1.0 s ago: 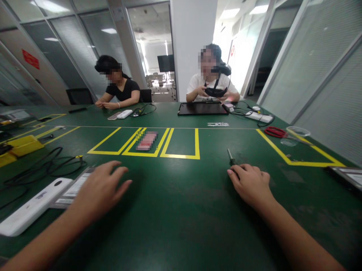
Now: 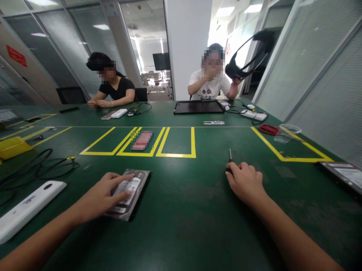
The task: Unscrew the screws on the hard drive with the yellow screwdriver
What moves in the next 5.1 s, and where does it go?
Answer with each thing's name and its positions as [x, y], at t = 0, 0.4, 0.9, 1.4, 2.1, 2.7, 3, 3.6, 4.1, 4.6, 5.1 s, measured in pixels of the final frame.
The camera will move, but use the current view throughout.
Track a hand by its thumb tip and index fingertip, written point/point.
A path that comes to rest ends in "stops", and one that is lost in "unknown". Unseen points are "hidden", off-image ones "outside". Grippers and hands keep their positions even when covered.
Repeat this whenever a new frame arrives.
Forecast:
silver hard drive with white label: [128, 194] [181, 195] [195, 193] [203, 194] stops
left hand: [130, 188]/[132, 175] [182, 194]/[181, 177] [193, 196]/[193, 176] [194, 220]/[196, 181] [192, 232]/[196, 181] [192, 230]/[197, 182] [192, 230]/[197, 181] [191, 230]/[197, 182] [192, 232]/[197, 182] [192, 235]/[198, 182] [194, 234]/[198, 183]
right hand: [229, 172]/[229, 168] [229, 172]/[228, 167] [229, 172]/[228, 167] [229, 172]/[230, 164] [234, 171]/[235, 167] [304, 164]/[299, 159] [300, 163]/[292, 156] [298, 162]/[297, 162] [297, 163]/[297, 164] unknown

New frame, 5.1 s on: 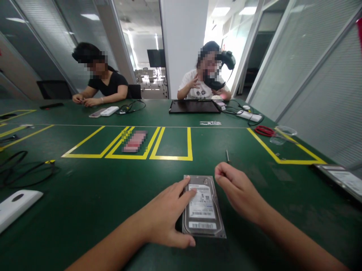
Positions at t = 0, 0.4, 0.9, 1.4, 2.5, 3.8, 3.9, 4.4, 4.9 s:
left hand: [193, 251]/[196, 190] [190, 249]/[197, 190] [188, 249]/[196, 192] [189, 251]/[197, 193] [195, 213]/[202, 210] [193, 208]/[202, 205] [194, 205]/[202, 204] [198, 199]/[202, 200] [182, 167]/[181, 169]
right hand: [218, 174]/[220, 182] [204, 187]/[207, 194] [201, 199]/[202, 205] [201, 200]/[203, 207] [197, 206]/[200, 213] [199, 202]/[201, 210] [200, 201]/[201, 209] [202, 197]/[204, 205] [221, 175]/[221, 172]

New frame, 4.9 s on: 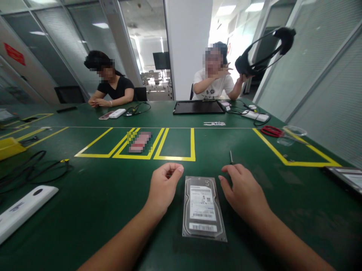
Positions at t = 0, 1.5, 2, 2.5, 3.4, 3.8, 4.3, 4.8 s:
yellow and black screwdriver: [232, 160] [237, 156] [229, 172] [241, 179] [241, 184] stops
left hand: [183, 167]/[183, 170] [185, 176]/[187, 178] [184, 176]/[187, 178] [185, 176]/[188, 178] [185, 179]/[187, 180] stops
right hand: [223, 176]/[223, 173] [243, 156]/[241, 156] [226, 173]/[223, 167] [200, 189]/[202, 180] [200, 191]/[204, 186] stops

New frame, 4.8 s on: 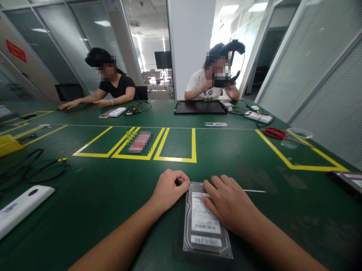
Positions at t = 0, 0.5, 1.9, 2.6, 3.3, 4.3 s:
yellow and black screwdriver: [247, 190] [245, 184] [198, 159] [197, 158] [197, 159] [196, 161]
right hand: [203, 196]/[204, 187] [215, 186]/[203, 174] [191, 156]/[191, 155] [192, 155]/[192, 153] [194, 153]/[194, 157] [190, 160]/[199, 160]

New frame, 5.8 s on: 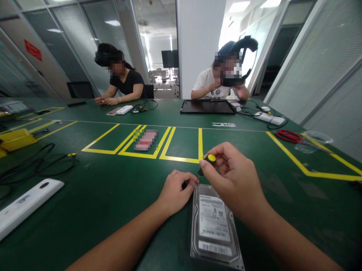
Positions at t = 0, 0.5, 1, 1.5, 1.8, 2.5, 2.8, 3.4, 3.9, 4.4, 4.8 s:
yellow and black screwdriver: [207, 164] [208, 162] [205, 161] [204, 163] [200, 162] stops
left hand: [193, 181]/[199, 184] [194, 182]/[199, 184] [192, 184]/[196, 185] [202, 194]/[195, 187] [202, 193]/[195, 187] [201, 191]/[194, 189] [201, 192]/[195, 187] stops
right hand: [205, 162]/[209, 160] [205, 160]/[210, 158] [206, 159]/[205, 149] [204, 156]/[205, 150] [201, 158]/[199, 151] [195, 157]/[197, 153] [202, 156]/[198, 149] [199, 158]/[194, 151] [202, 156]/[197, 151] [205, 154]/[199, 149] [201, 155]/[201, 154]

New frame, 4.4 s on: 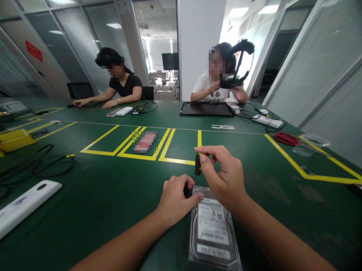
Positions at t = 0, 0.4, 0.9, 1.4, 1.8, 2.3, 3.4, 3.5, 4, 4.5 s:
right hand: [204, 156]/[197, 152] [199, 157]/[199, 156] [196, 159]/[197, 157] [197, 159]/[198, 158] [201, 157]/[198, 155] [200, 158]/[194, 155] [201, 157]/[196, 154] [197, 159]/[196, 155] stops

